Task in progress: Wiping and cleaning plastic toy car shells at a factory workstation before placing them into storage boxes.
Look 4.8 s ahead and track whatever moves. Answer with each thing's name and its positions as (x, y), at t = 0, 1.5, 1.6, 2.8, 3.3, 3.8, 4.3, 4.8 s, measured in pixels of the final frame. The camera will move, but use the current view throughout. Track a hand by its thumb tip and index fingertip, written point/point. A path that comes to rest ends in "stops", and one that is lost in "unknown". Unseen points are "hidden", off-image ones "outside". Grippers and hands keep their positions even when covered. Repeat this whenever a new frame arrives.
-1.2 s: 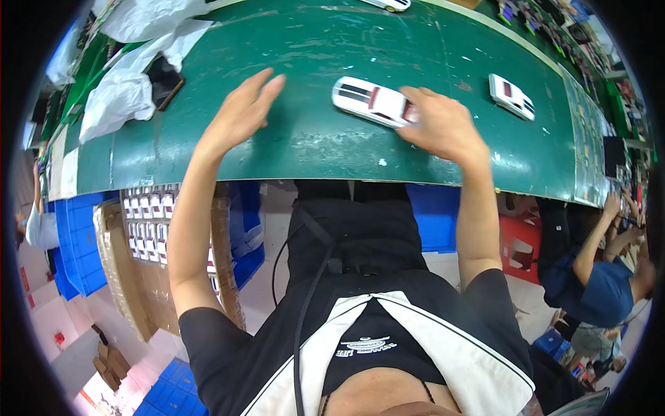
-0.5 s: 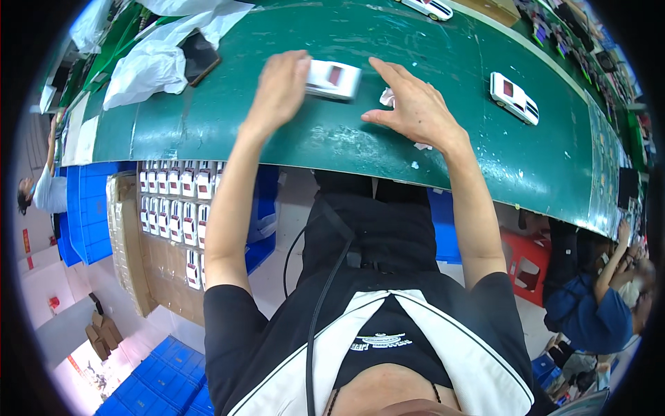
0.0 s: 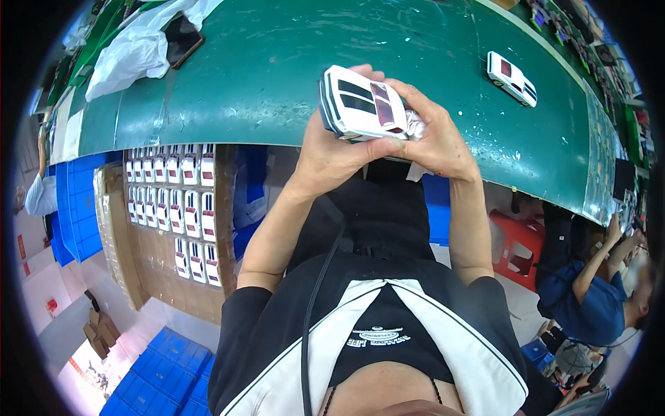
white toy car with black stripes: (364, 104) (227, 144) (229, 142) (285, 115) (160, 236) (163, 259) (169, 256) (169, 256)
white toy car with black stripes: (511, 79) (511, 79) (511, 79) (511, 79) (511, 79) (511, 79) (511, 79) (477, 69)
white wiping cloth: (414, 125) (271, 115) (273, 118) (347, 116) (388, 99) (403, 89) (454, 110) (498, 143)
left hand: (398, 146)/(361, 68) (207, 145)/(263, 90) (213, 143)/(268, 89) (238, 97)/(283, 69) (187, 197)/(191, 174) (164, 255)/(169, 254) (163, 233)/(164, 233) (148, 154)/(138, 144)
right hand: (382, 153)/(381, 82) (286, 127)/(256, 106) (290, 123)/(262, 98) (339, 107)/(332, 86) (382, 84)/(383, 75) (394, 77)/(397, 68) (460, 83)/(457, 72) (471, 88)/(472, 61)

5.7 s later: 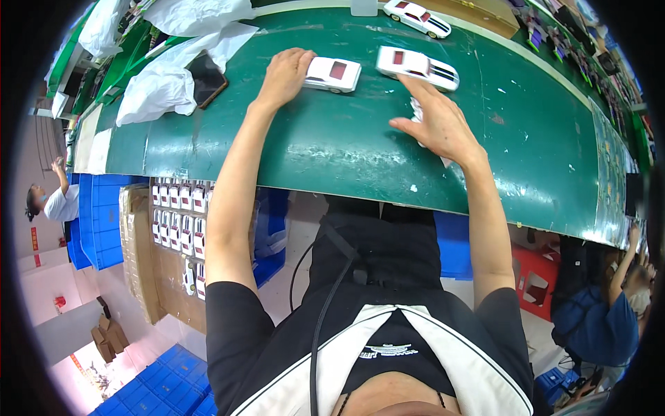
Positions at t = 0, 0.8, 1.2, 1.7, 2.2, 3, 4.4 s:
white toy car with black stripes: (322, 74) (422, 110) (262, 77) (466, 141) (373, 167) (364, 158) (344, 152)
white toy car with black stripes: (418, 68) (469, 69) stops
white wiping cloth: (418, 112) (476, 147) (457, 136) (448, 165) (433, 206) (426, 191) (357, 211)
left hand: (309, 56)/(312, 55) (316, 82)/(317, 71) (259, 57)/(259, 62) (405, 149)/(405, 118) (385, 191)/(365, 134) (380, 193)/(362, 118) (296, 165)/(354, 142)
right hand: (399, 122)/(403, 77) (459, 146)/(462, 102) (437, 137)/(442, 95) (483, 172)/(489, 130) (393, 220)/(395, 158) (389, 200)/(406, 141) (366, 203)/(356, 182)

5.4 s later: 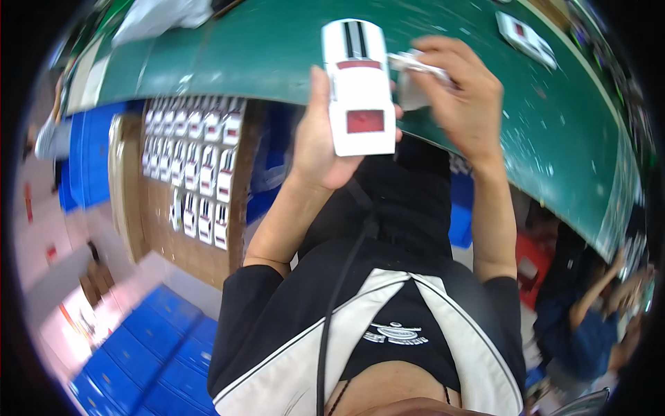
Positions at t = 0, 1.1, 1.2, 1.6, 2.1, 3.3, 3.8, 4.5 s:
white toy car with black stripes: (359, 87) (166, 198) (169, 190) (166, 197) stops
white toy car with black stripes: (527, 40) (527, 40) (527, 40) (527, 40) (527, 40) (532, 112) (338, 1) (446, 79)
white wiping cloth: (418, 75) (463, 92) (472, 95) (465, 95) (506, 92) (542, 163) (482, 79) (481, 152)
left hand: (307, 71)/(375, 66) (161, 204)/(158, 212) (165, 193)/(163, 201) (184, 207)/(173, 199) (159, 169)/(155, 163) (435, 37)/(426, 24) outside (467, 115)/(435, 56)
right hand: (419, 73)/(419, 60) (469, 64)/(465, 62) (478, 67)/(475, 65) (473, 68)/(470, 64) (525, 73)/(517, 51) (533, 139)/(551, 117) (458, 67)/(478, 32) (458, 137)/(461, 90)

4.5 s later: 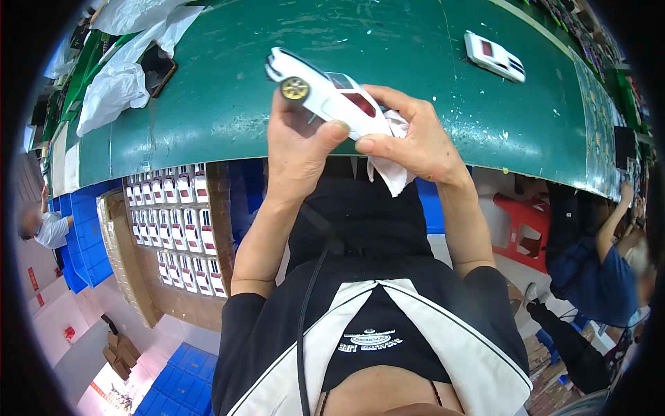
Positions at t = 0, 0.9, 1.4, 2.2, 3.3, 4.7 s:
white toy car with black stripes: (328, 99) (311, 105) (308, 119) (299, 120) (250, 92) (231, 96)
white wiping cloth: (393, 151) (392, 141) (385, 139) (387, 106) (362, 64) outside
left hand: (350, 128)/(315, 81) (322, 141)/(313, 80) (260, 139)/(318, 99) (244, 124)/(314, 96) (220, 107)/(261, 78) (214, 105)/(246, 72)
right hand: (356, 149)/(357, 98) (344, 150)/(361, 84) (351, 122)/(337, 97) (403, 85)/(374, 57) (372, 76)/(353, 53) outside

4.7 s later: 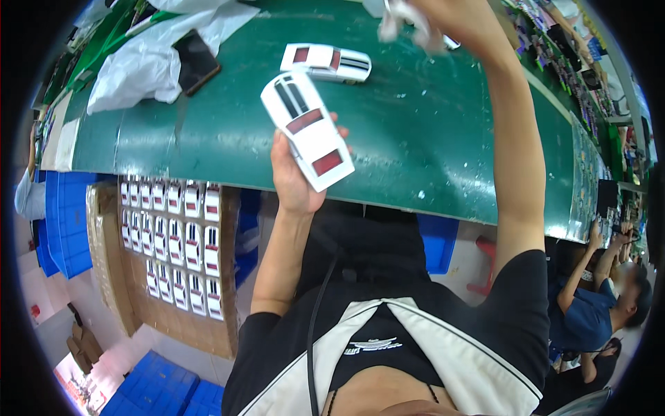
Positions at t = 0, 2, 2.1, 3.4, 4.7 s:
white toy car with black stripes: (308, 129) (342, 161) (342, 162) (137, 291) (143, 270)
white toy car with black stripes: (325, 62) (325, 62) (325, 62) (325, 62) (367, 78)
white wiping cloth: (405, 21) (367, 202) (374, 200) (415, 132) (436, 98)
left hand: (277, 130)/(318, 104) (293, 180)/(355, 146) (288, 179)/(356, 152) (138, 287)/(138, 287) (129, 264)/(126, 273)
right hand: outside (370, 198)/(372, 181) (364, 204)/(365, 189) (417, 118)/(415, 109) (383, 87)/(351, 69)

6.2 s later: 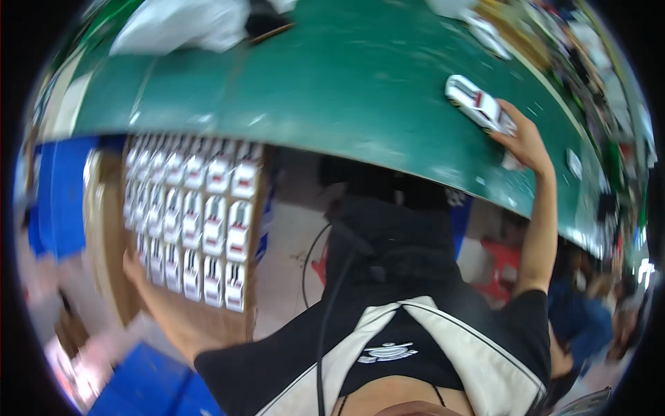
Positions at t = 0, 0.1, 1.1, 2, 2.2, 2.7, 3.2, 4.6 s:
white toy car with black stripes: (480, 105) (509, 135) (496, 135) (482, 148) (481, 145) (480, 141) (479, 146) (467, 159)
white wiping cloth: (511, 158) (537, 180) (519, 167) (512, 195) (509, 195) (509, 191) (523, 191) (508, 171)
left hand: (135, 252)/(126, 249) (119, 231)/(111, 231) (489, 165)/(469, 109) (500, 177)/(493, 135) (497, 176)/(500, 136) (489, 168)/(485, 125) (485, 152)/(478, 129) (447, 147)/(479, 137)
right hand: (497, 136)/(499, 103) (521, 156)/(520, 125) (502, 165)/(510, 124) (489, 191)/(518, 146) (486, 190)/(517, 147) (487, 185)/(517, 143) (512, 175)/(509, 151) (503, 173)/(516, 165)

